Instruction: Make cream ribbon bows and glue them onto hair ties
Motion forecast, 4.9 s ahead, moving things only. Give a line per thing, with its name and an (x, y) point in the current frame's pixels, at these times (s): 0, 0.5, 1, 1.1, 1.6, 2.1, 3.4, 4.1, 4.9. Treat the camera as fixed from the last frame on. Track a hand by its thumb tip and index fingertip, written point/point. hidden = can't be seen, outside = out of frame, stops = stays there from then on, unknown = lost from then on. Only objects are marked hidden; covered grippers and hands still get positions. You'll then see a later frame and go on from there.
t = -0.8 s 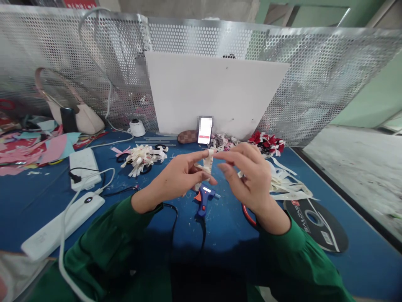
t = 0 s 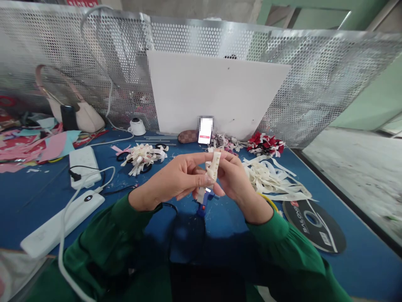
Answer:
cream ribbon piece: (211, 172) (211, 172) (212, 173) (212, 174) (213, 177) (214, 183) (205, 160) (208, 160) (214, 154)
left hand: (219, 178)/(226, 154) (218, 180)/(226, 155) (219, 182)/(229, 157) (219, 182)/(229, 158) (219, 183)/(229, 158) (216, 194)/(231, 168) (212, 164)/(213, 140) (212, 165)/(211, 142) (211, 173)/(217, 150)
right hand: (211, 157)/(214, 161) (210, 163)/(208, 151) (214, 175)/(205, 165) (212, 174)/(205, 166) (216, 160)/(222, 169) (223, 159)/(239, 167) (220, 155)/(221, 162) (226, 158)/(225, 167) (210, 161)/(208, 170)

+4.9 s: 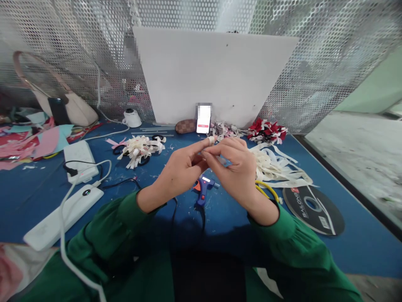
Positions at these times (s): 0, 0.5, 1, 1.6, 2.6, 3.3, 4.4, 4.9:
cream ribbon piece: (211, 143) (210, 141) (216, 146) (213, 156) (205, 150) (210, 152) (207, 151) (206, 153)
left hand: (208, 163)/(214, 139) (203, 164)/(215, 136) (210, 167)/(218, 144) (216, 166)/(221, 144) (211, 154)/(212, 131) (212, 158)/(217, 144) (207, 140)/(213, 146) (207, 145)/(210, 146)
right hand: (207, 151)/(205, 161) (202, 156)/(203, 159) (212, 153)/(220, 134) (207, 155)/(204, 142) (213, 151)/(221, 164) (223, 141)/(228, 164) (212, 143)/(214, 151) (218, 142)/(214, 156)

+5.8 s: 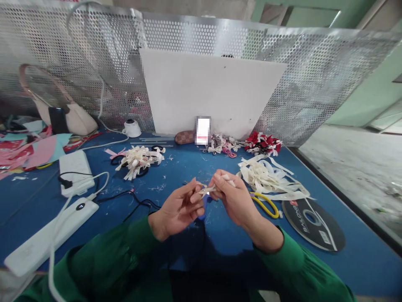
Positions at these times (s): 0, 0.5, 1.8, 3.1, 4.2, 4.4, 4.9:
cream ribbon piece: (207, 190) (203, 209) (207, 207) (204, 197) stops
left hand: (198, 178)/(198, 190) (204, 202)/(192, 215) (207, 200)/(210, 209) (206, 200)/(201, 204) (204, 201)/(202, 204) stops
right hand: (214, 173)/(214, 188) (212, 192)/(214, 208) (215, 187)/(216, 202) (204, 202)/(210, 212) (207, 199)/(209, 200) (206, 197)/(211, 197) (207, 198)/(208, 200)

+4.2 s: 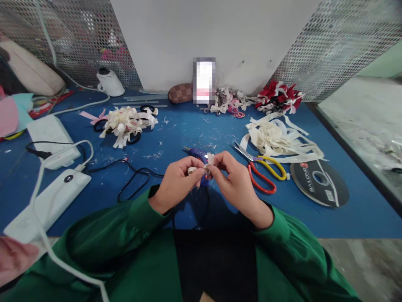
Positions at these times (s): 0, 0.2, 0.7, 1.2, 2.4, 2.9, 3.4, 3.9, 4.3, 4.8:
left hand: (207, 169)/(204, 172) (208, 171)/(205, 174) (208, 171)/(205, 173) (208, 167)/(204, 172) (210, 168)/(205, 168) (209, 169)/(203, 173) (214, 173)/(202, 175) (213, 172)/(200, 178) (198, 160)/(189, 171) (199, 158)/(194, 170)
right hand: (209, 166)/(212, 168) (209, 164)/(215, 164) (210, 166)/(211, 167) (212, 169)/(205, 167) (209, 167)/(209, 171) (208, 166)/(208, 170) (208, 166)/(209, 171) (206, 168)/(207, 172) (209, 167)/(208, 167) (204, 168)/(204, 172)

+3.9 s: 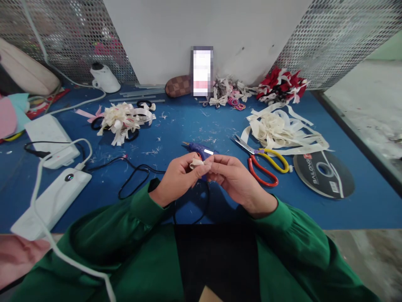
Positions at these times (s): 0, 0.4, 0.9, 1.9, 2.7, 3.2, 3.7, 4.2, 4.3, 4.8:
left hand: (212, 167)/(198, 174) (196, 155)/(187, 166) (197, 153)/(192, 166) (198, 154)/(190, 162) (204, 157)/(204, 155) (201, 154)/(196, 155) (201, 157)/(199, 165) (200, 156)/(197, 162) (200, 156)/(197, 163) (193, 152)/(202, 154)
right hand: (204, 163)/(206, 167) (207, 162)/(206, 162) (202, 163)/(203, 167) (210, 162)/(209, 171) (207, 164)/(205, 170) (208, 164)/(205, 168) (205, 164)/(205, 172) (205, 168)/(207, 180) (205, 169)/(206, 180) (206, 162)/(206, 169)

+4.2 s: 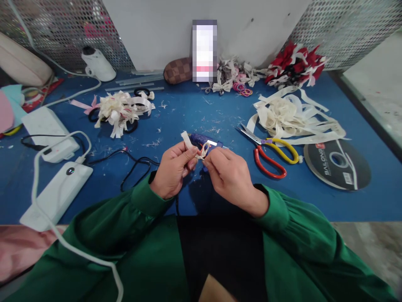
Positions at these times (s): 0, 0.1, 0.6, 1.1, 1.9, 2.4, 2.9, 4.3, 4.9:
cream ribbon piece: (200, 153) (199, 153) (203, 150) (202, 155) (206, 157) (205, 159) (201, 157) (203, 149) (208, 157)
left hand: (202, 147)/(199, 153) (202, 147)/(199, 154) (195, 143)/(205, 144) (197, 137)/(213, 142) (209, 157)/(212, 152) (205, 154)/(204, 159) (203, 150)/(201, 155) (207, 150)/(202, 157) (208, 158)/(201, 157)
right hand: (207, 160)/(210, 172) (208, 161)/(208, 173) (209, 154)/(209, 161) (210, 151)/(210, 156) (206, 158)/(209, 158) (206, 165)/(210, 165) (200, 161)/(203, 170) (205, 157)/(208, 168) (203, 152)/(208, 157)

